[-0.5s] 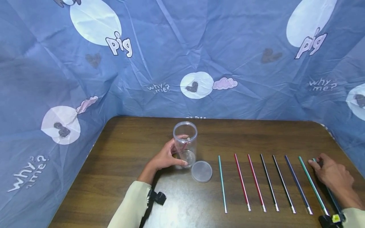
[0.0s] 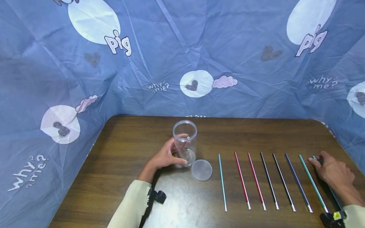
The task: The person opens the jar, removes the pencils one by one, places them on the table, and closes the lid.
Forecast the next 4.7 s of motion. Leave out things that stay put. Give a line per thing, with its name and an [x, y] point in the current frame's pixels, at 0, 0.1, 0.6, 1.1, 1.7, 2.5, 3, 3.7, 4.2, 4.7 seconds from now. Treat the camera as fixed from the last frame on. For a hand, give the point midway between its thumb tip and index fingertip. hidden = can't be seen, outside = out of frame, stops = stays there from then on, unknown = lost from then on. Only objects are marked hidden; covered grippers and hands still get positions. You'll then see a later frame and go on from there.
red pencil: [184, 145] [184, 145] [184, 145] [184, 145] [184, 145] [184, 145] [185, 145] [182, 138] stops
right hand: [306, 156] [306, 156] [310, 153] [294, 131] [232, 130] [184, 135] [183, 138] [174, 141] [180, 132] [181, 123]

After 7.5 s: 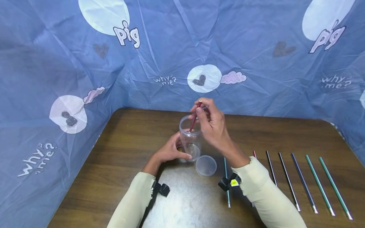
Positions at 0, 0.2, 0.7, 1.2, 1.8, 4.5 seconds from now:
red pencil: [194, 118] [197, 115] [219, 104] [249, 116] [285, 132] [352, 184]
right hand: [194, 106] [198, 104] [226, 93] [257, 103] [290, 116] [332, 158]

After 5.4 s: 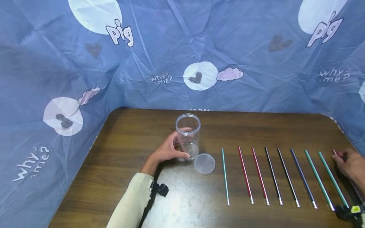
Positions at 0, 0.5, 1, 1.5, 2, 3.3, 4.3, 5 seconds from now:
red pencil: [346, 177] [338, 174] stops

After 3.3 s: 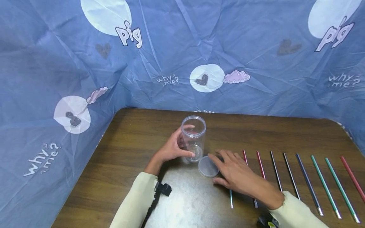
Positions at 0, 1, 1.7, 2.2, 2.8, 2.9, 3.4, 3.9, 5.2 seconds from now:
translucent round jar lid: [208, 167] [210, 169] [211, 167] [223, 153] [230, 142] [230, 139] [221, 128] [208, 124] [193, 124]
right hand: [208, 164] [204, 172] [203, 167] [214, 154] [222, 143] [222, 141] [214, 131] [201, 127] [187, 128]

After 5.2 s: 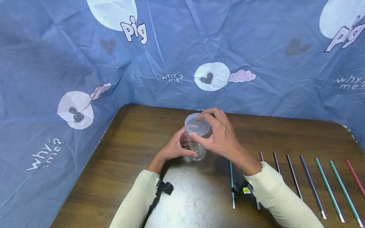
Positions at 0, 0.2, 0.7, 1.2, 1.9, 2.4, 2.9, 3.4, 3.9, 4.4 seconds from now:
right hand: [192, 127] [191, 127] [191, 125] [190, 124] [197, 120] [199, 122] [199, 124] [198, 127] stops

